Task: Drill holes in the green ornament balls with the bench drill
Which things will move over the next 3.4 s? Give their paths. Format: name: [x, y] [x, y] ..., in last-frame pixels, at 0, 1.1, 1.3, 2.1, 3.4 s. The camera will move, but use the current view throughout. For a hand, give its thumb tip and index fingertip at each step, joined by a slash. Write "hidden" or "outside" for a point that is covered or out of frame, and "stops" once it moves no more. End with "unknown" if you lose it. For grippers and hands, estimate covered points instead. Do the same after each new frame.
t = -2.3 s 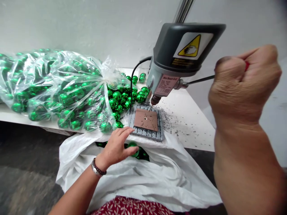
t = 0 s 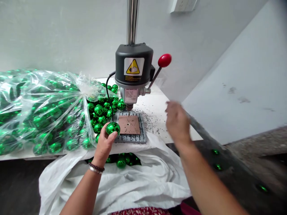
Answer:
green ornament ball: [113, 130] [116, 133] [117, 133] [125, 130] [128, 121]
left hand: [116, 130]/[113, 124] [119, 134]/[113, 128] [117, 132]/[113, 127] [129, 133]/[128, 125] [131, 126]/[127, 116]
right hand: [170, 104]/[163, 105] [145, 134]/[144, 128] [145, 134]/[144, 128] [131, 138]/[132, 125] [138, 125]/[136, 125]

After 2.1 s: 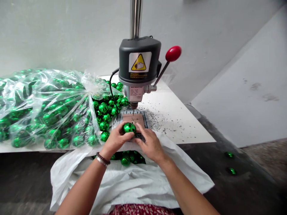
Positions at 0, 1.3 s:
green ornament ball: [129, 129] [132, 120]
left hand: [133, 132]/[132, 124] [135, 125]/[132, 114]
right hand: [135, 137]/[137, 123] [143, 124]/[141, 124]

